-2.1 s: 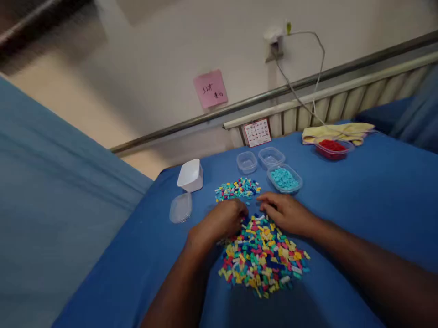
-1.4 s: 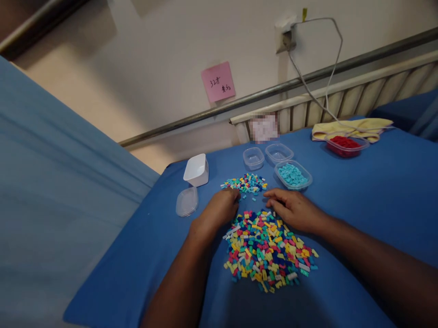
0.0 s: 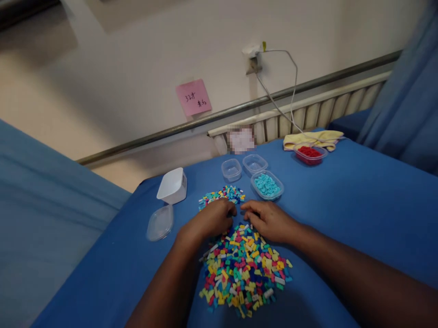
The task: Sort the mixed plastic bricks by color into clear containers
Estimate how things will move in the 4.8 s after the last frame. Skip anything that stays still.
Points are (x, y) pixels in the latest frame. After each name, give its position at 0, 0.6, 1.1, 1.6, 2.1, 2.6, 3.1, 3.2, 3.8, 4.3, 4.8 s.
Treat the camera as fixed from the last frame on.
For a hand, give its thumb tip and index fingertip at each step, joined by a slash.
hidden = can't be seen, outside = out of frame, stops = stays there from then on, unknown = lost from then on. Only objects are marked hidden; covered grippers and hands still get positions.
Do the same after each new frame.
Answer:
left hand: (228, 221)/(237, 218) (225, 221)/(233, 219) (227, 221)/(233, 219) (225, 222)/(229, 223) (244, 194)/(244, 190) (260, 183)/(267, 182) (239, 204)/(240, 192) (238, 215)/(237, 199) (231, 217)/(227, 201) (241, 210)/(237, 194) (224, 244)/(236, 231)
right hand: (250, 215)/(239, 212) (249, 213)/(238, 210) (250, 214)/(239, 210) (248, 219)/(239, 215) (242, 219)/(238, 216) (243, 218)/(242, 221) (243, 222)/(239, 220) (243, 222)/(238, 221) (243, 220)/(240, 223) (245, 221)/(241, 224) (245, 245)/(235, 228)

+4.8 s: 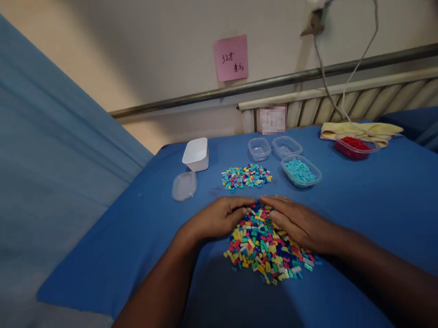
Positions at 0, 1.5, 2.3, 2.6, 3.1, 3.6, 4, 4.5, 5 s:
left hand: (249, 213)/(260, 205) (224, 196)/(236, 190) (224, 194)/(234, 185) (225, 198)/(236, 193) (228, 199)/(238, 195) (219, 187)/(224, 181) (229, 193)/(234, 188) (239, 193)/(241, 189) (232, 198)/(237, 196)

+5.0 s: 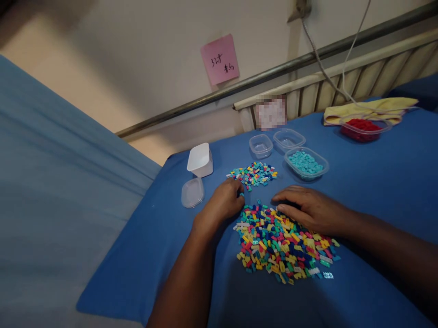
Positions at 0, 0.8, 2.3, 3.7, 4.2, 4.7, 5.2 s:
left hand: (239, 198)/(243, 196) (240, 199)/(248, 192) (268, 167)/(269, 164) (247, 187)/(260, 174) (249, 199)/(243, 181) (248, 166)/(249, 165) (248, 171)/(249, 168)
right hand: (279, 208)/(271, 205) (279, 208)/(271, 205) (277, 199)/(270, 199) stops

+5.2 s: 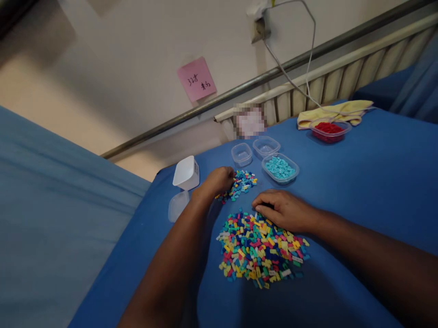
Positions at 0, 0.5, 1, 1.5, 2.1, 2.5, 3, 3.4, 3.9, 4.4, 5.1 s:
left hand: (233, 181)/(234, 178) (239, 192)/(238, 191) (237, 182)/(241, 181) (239, 185)/(241, 183) (229, 207)/(235, 207) (232, 209)/(240, 205) (228, 198)/(234, 191) (221, 208)/(229, 203) (232, 202)/(240, 199) (235, 201)/(245, 197) (235, 199)/(247, 198)
right hand: (257, 209)/(253, 212) (257, 208)/(253, 212) (257, 207)/(253, 211) (257, 207)/(252, 211) (258, 210)/(247, 205) (257, 213)/(241, 200) (253, 219)/(245, 215) (253, 216)/(246, 214) (252, 214)/(246, 215) (252, 210)/(249, 216) (253, 208)/(252, 216)

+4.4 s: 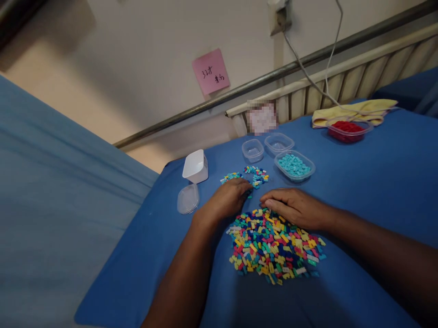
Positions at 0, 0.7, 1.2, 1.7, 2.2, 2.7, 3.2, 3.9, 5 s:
left hand: (245, 195)/(255, 192) (245, 193)/(256, 193) (245, 197)/(258, 195) (245, 196)/(252, 196) (253, 185)/(256, 181) (272, 164)/(274, 162) (251, 187)/(253, 187) (249, 194)/(253, 193) (249, 177)/(258, 175)

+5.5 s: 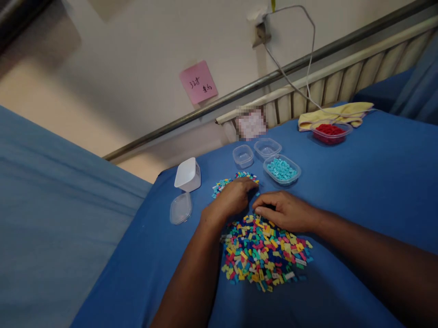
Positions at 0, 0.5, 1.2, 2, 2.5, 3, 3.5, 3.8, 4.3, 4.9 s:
left hand: (246, 194)/(259, 189) (243, 197)/(258, 193) (218, 201)/(226, 202) (221, 218)/(224, 219) (217, 210)/(221, 210) (223, 210)/(225, 212) (218, 211)/(227, 206) (218, 214)/(225, 206) (234, 217)/(230, 204) (224, 210)/(230, 205)
right hand: (257, 210)/(255, 215) (266, 193)/(255, 189) (262, 202)/(250, 198) (261, 205)/(250, 202) stops

